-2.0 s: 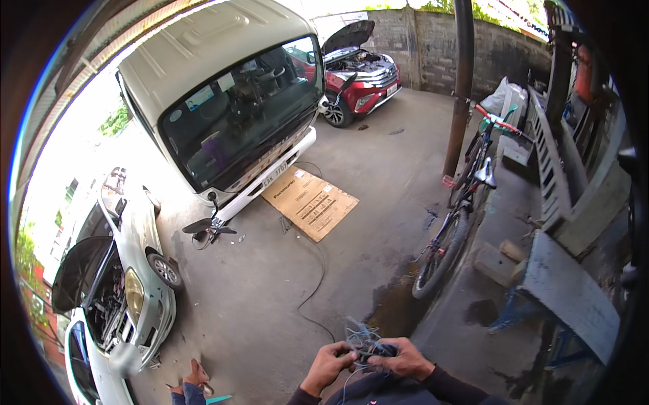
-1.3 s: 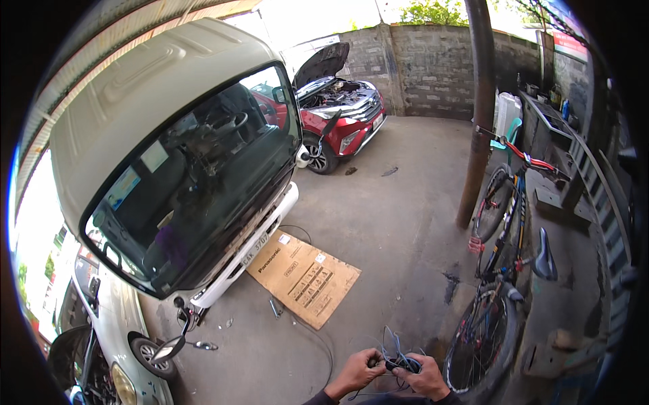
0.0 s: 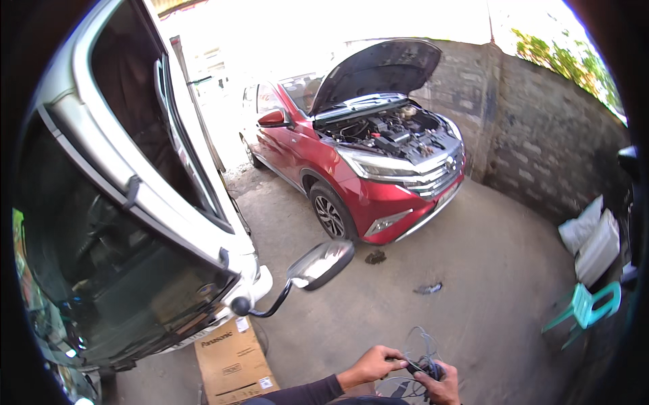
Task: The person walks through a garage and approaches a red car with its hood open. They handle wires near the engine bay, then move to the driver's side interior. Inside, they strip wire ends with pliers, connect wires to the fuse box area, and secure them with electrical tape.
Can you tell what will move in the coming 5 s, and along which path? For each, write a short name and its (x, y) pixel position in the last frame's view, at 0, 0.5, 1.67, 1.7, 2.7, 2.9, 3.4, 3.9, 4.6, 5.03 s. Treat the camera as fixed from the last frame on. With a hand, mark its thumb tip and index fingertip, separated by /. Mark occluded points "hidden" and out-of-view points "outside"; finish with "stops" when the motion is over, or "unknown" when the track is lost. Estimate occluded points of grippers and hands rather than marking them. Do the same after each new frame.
bundle of blue wire: (424, 359) (407, 206) (399, 122) (399, 124) (403, 140) stops
roll of black electrical tape: hidden (389, 230) (362, 146) (362, 147) (362, 154) (361, 150) (383, 146) (387, 153) (389, 156) (398, 148)
left hand: (404, 362)/(402, 363) (396, 228)/(392, 229) (365, 146)/(360, 147) (365, 147)/(359, 147) (365, 155)/(359, 152) (365, 150)/(359, 150) (379, 142)/(385, 148) (384, 150)/(389, 153) (389, 154)/(391, 156) (399, 144)/(403, 148)
right hand: (415, 372)/(415, 365) (405, 229)/(404, 228) (403, 135)/(406, 134) (402, 136)/(405, 136) (408, 149)/(414, 146) (418, 149)/(421, 146) (409, 156)/(409, 153) (412, 157)/(412, 156) (411, 152)/(413, 148) (407, 147)/(409, 143)

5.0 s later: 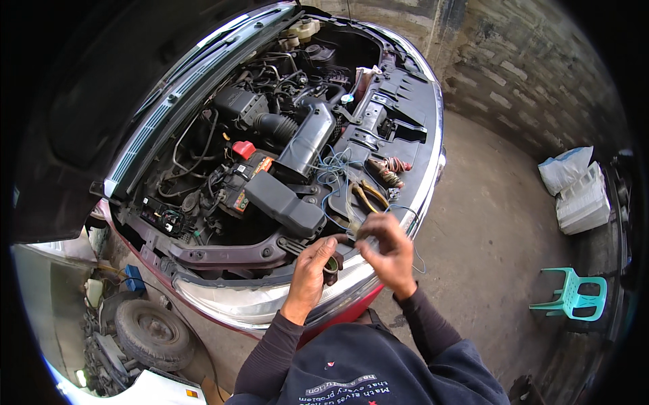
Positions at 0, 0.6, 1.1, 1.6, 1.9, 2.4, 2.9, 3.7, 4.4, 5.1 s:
roll of black electrical tape: (330, 265) (321, 288) (313, 310) (292, 316) (294, 316) (290, 317) (226, 362) hidden hidden (75, 196)
yellow-handled pliers: (366, 194) (366, 194) (366, 194) (358, 188) (358, 186) (402, 168) (269, 340) (132, 328) (92, 257) (87, 193)
small socket with two short wire leads: (355, 233) (313, 272) (325, 302) (304, 309) (301, 308) (287, 310) (222, 357) (126, 334) (89, 263) (75, 192)
left hand: (328, 243)/(344, 247) (309, 261)/(322, 268) (317, 282)/(331, 297) (289, 294)/(304, 304) (287, 292)/(300, 300) (278, 297)/(290, 307) (211, 344)/(221, 356) (124, 334)/(128, 331) (89, 261)/(91, 260) (74, 190)/(76, 190)
right hand: (359, 244)/(363, 229) (367, 206)/(364, 199) (330, 262)/(331, 252) (361, 200)/(367, 188) (361, 194)/(369, 183) (401, 171)/(400, 158) (251, 344)/(250, 338) (127, 333)/(129, 330) (89, 260)/(91, 258) (84, 195)/(85, 194)

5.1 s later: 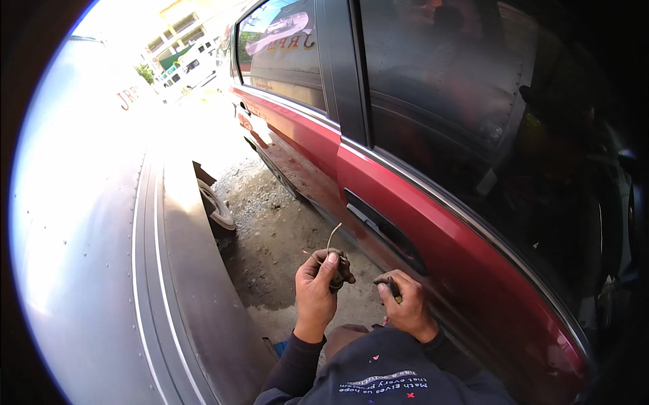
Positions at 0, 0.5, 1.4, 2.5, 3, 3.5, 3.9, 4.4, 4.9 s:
roll of black electrical tape: (336, 280) hidden hidden hidden hidden (540, 303) (547, 301) hidden hidden
yellow-handled pliers: (392, 288) (377, 254) hidden hidden hidden hidden (501, 302) (511, 315) (561, 287)
small socket with two short wire leads: (334, 263) (308, 179) (270, 273) hidden (511, 314) (546, 304) (553, 298) (552, 296) (559, 297)
red car's front passenger door: (467, 253) (453, 251) outside (545, 320) stops
left hand: (331, 256)/(339, 256) (310, 182)/(314, 185) (268, 265)/(263, 285) (236, 268)/(234, 275) (506, 303)/(501, 317) (552, 298)/(552, 303) (556, 297)/(555, 302) (554, 297)/(553, 301) (554, 303)/(556, 305)
right hand: (381, 290)/(382, 284) (382, 256)/(396, 243) (308, 377)/(321, 391) (232, 326)/(233, 347) (266, 298)/(272, 327) (363, 245)/(388, 267) (494, 300)/(493, 313) (500, 316)/(508, 324) (554, 292)/(561, 292)

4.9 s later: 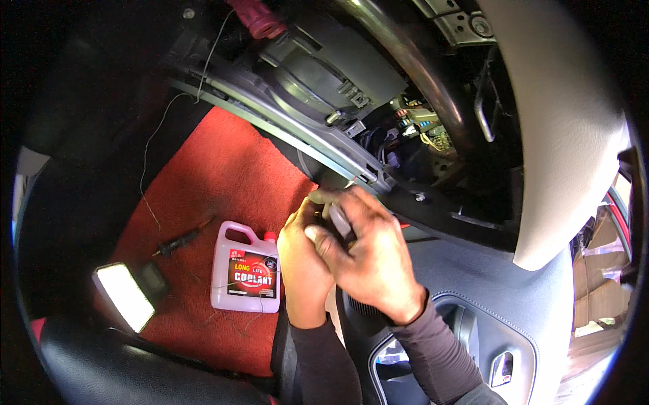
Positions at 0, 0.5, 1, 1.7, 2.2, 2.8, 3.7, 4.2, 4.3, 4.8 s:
yellow-handled pliers: (340, 220) (357, 216) (352, 194) (412, 250) (374, 359) (387, 270) (371, 252) (385, 268) (393, 270) (408, 265)
small socket with two short wire leads: (322, 200) (327, 206) (337, 221) (353, 239) (310, 227) (317, 228) (320, 228) (328, 241) (336, 251) (357, 249)
left hand: (340, 223)/(331, 210) (347, 218)/(340, 207) (351, 216)/(351, 210) (365, 246)/(365, 238) (320, 221)/(320, 216) (333, 218)/(334, 212) (333, 220)/(330, 212) (350, 240)/(346, 237) (367, 249)/(354, 246) (379, 248)/(365, 246)
right hand: (317, 232)/(319, 198) (336, 222)/(341, 203) (347, 200)/(351, 184) (378, 238)/(381, 230) (354, 359)/(344, 319) (377, 288)/(394, 271) (359, 273)/(370, 250) (377, 282)/(378, 264) (385, 291)/(387, 275) (402, 283)/(411, 266)

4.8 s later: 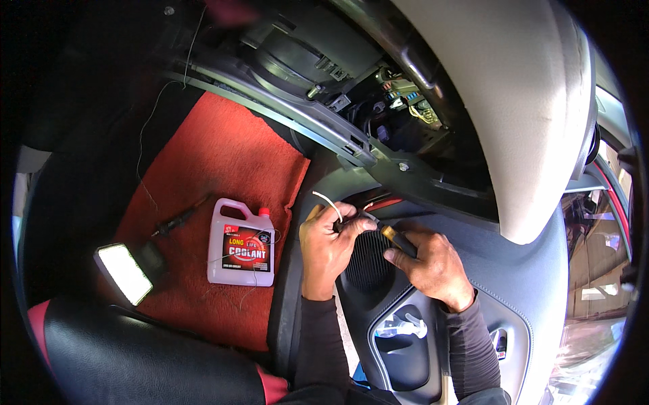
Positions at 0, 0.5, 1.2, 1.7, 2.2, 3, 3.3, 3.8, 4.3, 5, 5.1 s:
yellow-handled pliers: (389, 233) (388, 229) (362, 283) (298, 301) (240, 312) stops
small socket with two short wire leads: (345, 220) (344, 217) (309, 209) (320, 202) (324, 206) (329, 199) (333, 206) (354, 200) (360, 188) (387, 90) (386, 91)
left hand: (367, 219)/(353, 217) (368, 214)/(354, 211) (333, 197)/(316, 205) (332, 195)/(332, 199) (330, 195)/(339, 213) (337, 188)/(339, 195) (329, 184)/(350, 188) (340, 186)/(352, 190) (352, 187)/(366, 193) (384, 93)/(383, 90) (380, 90)/(383, 88)
right hand: (389, 253)/(399, 237) (389, 251)/(400, 233) (348, 291)/(349, 292) (313, 328)/(308, 321) (294, 283)/(290, 274) (356, 211)/(355, 202) (340, 220)/(342, 215) (364, 218)/(372, 210) (380, 214)/(390, 205) (583, 231)/(602, 208) (581, 202)/(595, 182)

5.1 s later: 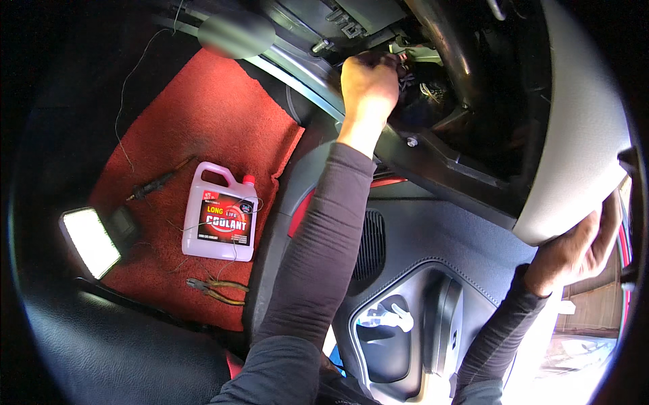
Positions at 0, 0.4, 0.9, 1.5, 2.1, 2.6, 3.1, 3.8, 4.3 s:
small socket with two short wire leads: (399, 63) hidden hidden hidden hidden hidden (381, 111) (411, 225) (408, 218)
left hand: (393, 60)/(396, 60) (398, 90)/(400, 79) (389, 85)/(395, 81) (398, 78)/(395, 77) (401, 76)/(401, 78) (400, 68)/(403, 71) (383, 83)/(392, 97) (397, 225)/(408, 208) (394, 227)/(399, 206)
right hand: (596, 215)/(611, 198) (583, 208)/(601, 193) (590, 207)/(600, 186) (591, 206)/(602, 184) (580, 199)/(601, 185) (591, 201)/(598, 177) (588, 218)/(597, 194) (436, 226)/(426, 239) (417, 230)/(435, 213)

